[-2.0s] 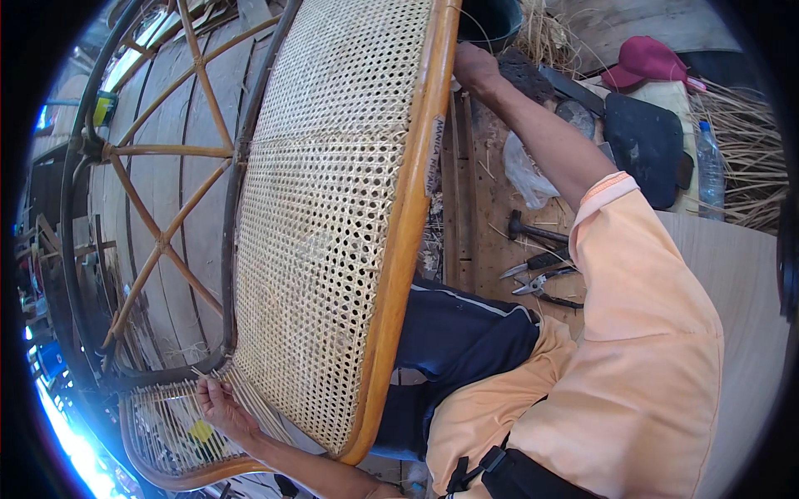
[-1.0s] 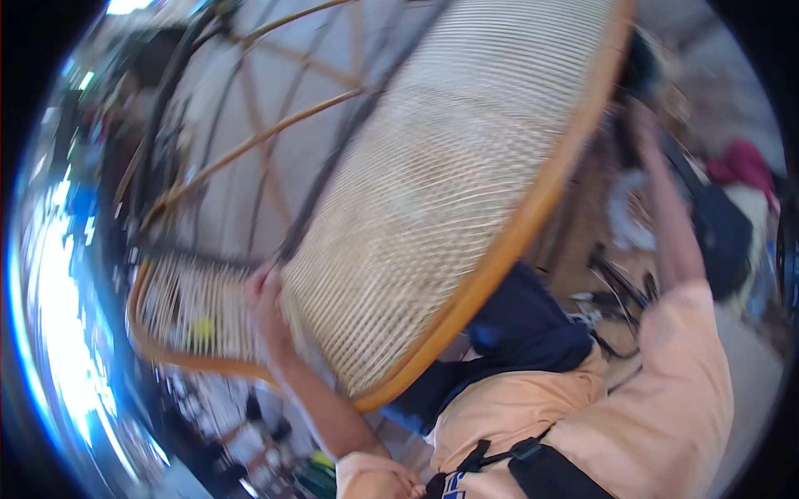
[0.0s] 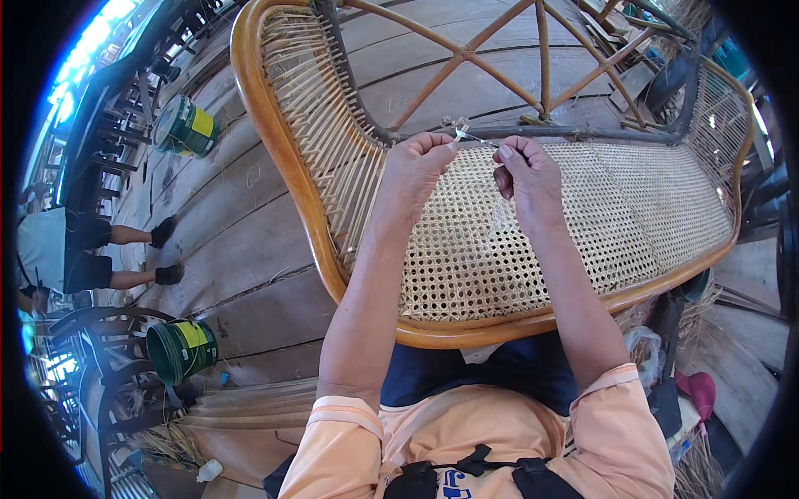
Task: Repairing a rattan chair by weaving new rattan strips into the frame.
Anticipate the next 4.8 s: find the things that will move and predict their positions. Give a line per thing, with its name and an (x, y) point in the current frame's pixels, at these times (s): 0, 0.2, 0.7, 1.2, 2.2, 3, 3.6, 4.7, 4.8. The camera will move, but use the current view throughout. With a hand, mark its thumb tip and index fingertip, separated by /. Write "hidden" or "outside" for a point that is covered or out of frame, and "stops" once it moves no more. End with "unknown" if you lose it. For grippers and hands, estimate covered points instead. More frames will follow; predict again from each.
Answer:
pale rattan rod: (457, 137) (460, 137) (460, 138) (455, 138) hidden (402, 206) (382, 268) (377, 288) (377, 287)
left hand: (458, 148)/(456, 148) (460, 149)/(458, 148) (462, 150)/(460, 149) (454, 151)/(453, 151) (433, 206)/(432, 208) (391, 255)/(390, 212) (366, 250)/(364, 209) (369, 304)/(319, 278) (368, 305)/(319, 279)
right hand: (504, 147)/(500, 148) (507, 145)/(504, 145) (509, 147)/(507, 142) (506, 147)/(504, 143) (663, 300)/(658, 300) (439, 214)/(430, 204) (397, 261)/(393, 257) (383, 271)/(383, 272) (383, 273)/(380, 272)

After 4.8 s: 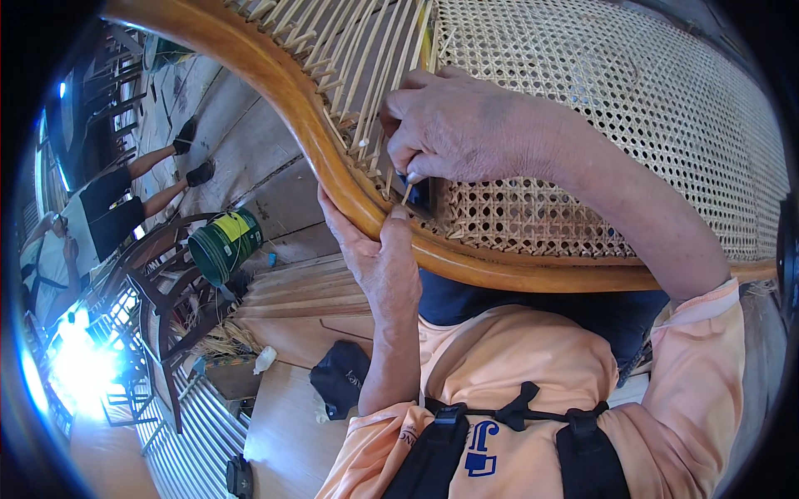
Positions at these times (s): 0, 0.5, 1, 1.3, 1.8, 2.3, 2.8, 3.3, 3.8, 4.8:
pale rattan rod: (408, 191) (407, 200) (403, 174) (409, 156) (414, 157) (450, 106) (448, 110) (448, 98) (449, 99) (427, 95)
left hand: (398, 213)/(331, 179) (377, 210)/(328, 183) (400, 202)/(338, 178) (398, 206)/(339, 177) (403, 205)/(348, 175) (436, 185)/(378, 154) (422, 186)/(383, 151) (435, 177)/(392, 144) (437, 179)/(397, 145) (403, 172)/(371, 140)
right hand: (416, 172)/(413, 166) (417, 176)/(418, 178) (409, 178)/(411, 180) (414, 128)/(394, 117) (419, 131)/(431, 127) (448, 164)/(447, 176) (437, 163)/(448, 174) (442, 170)/(441, 176) (445, 172)/(445, 178) (620, 290)/(620, 283)

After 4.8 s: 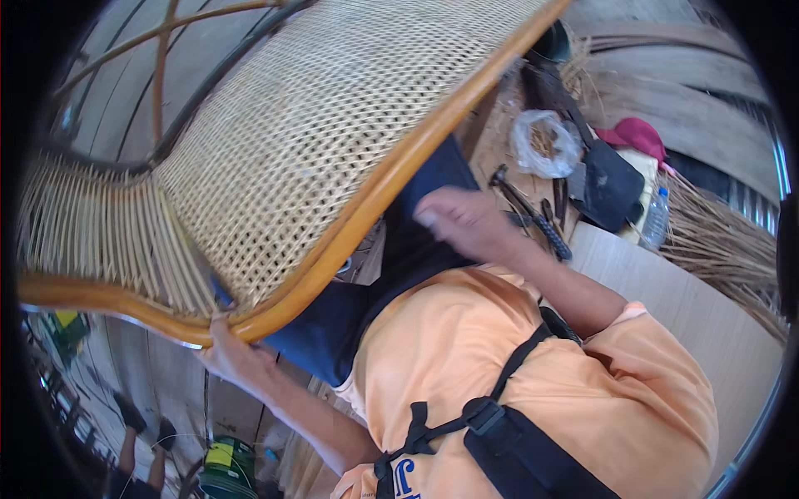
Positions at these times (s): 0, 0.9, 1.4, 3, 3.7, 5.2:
pale rattan rod: (190, 256) (193, 253) (195, 251) (218, 306) (227, 299) (228, 294)
short rattan peg: hidden hidden hidden (246, 290) (236, 296) (231, 305)
left hand: (214, 314)/(191, 311) (204, 326)/(204, 324) (226, 307)/(202, 308) (210, 276)/(212, 268) (210, 285)/(216, 277) (213, 285)/(209, 283)
right hand: (423, 218)/(421, 213) (545, 190)/(547, 183) (270, 259)/(259, 257) (259, 283)/(247, 278) (250, 288)/(238, 283) (238, 304)/(228, 298)

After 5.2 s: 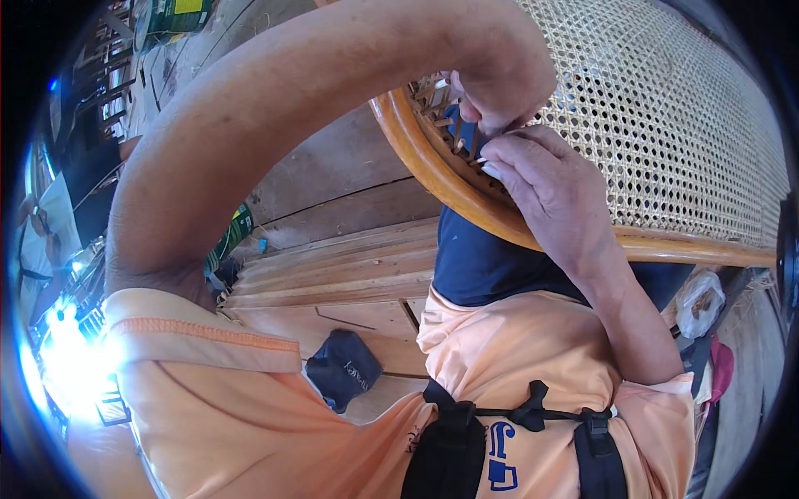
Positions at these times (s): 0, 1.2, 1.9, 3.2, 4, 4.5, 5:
long thin curved rattan strip: hidden hidden hidden (519, 231) (541, 249) (568, 237) (566, 224)
left hand: (470, 115)/(463, 106) (320, 84)/(309, 68) (413, 209)/(369, 143) (429, 353)/(428, 356) (458, 342)/(455, 341) (462, 347)/(453, 345) (485, 333)/(475, 332)
right hand: (492, 169)/(489, 153) (727, 304)/(730, 296) (655, 322)/(653, 320) (602, 111)/(590, 108) (611, 124)/(607, 127) (612, 113)/(610, 113) (600, 106)/(598, 106)

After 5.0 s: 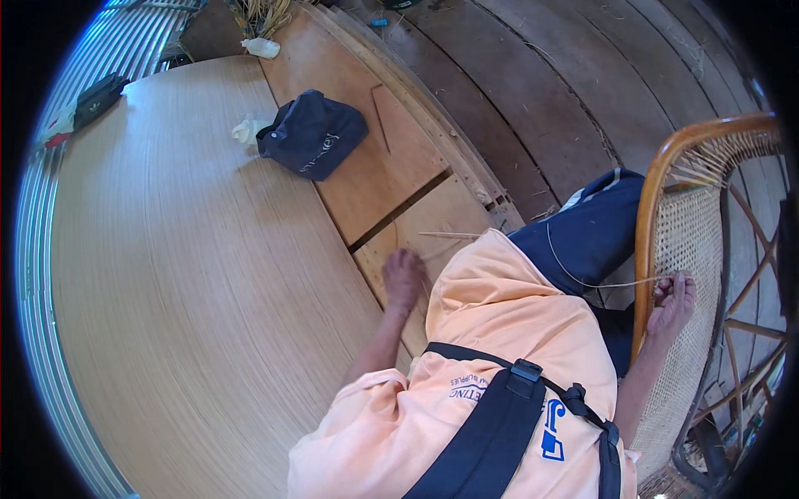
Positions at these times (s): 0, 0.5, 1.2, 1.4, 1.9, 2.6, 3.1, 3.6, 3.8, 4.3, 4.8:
short thin rattan strip: hidden (423, 244) (423, 244) (423, 244) (423, 244) (423, 244) (423, 244) (423, 244) (423, 244) (407, 222) (389, 199)
left hand: (420, 268)/(416, 258) (367, 247)/(367, 242) (387, 241)/(386, 238) (388, 244)/(385, 239) (423, 324)/(429, 317) (423, 289)/(416, 304) (370, 284)/(369, 291) (385, 282)/(382, 281) (389, 268)/(384, 265) (434, 227)/(431, 223) (388, 207)/(385, 203)

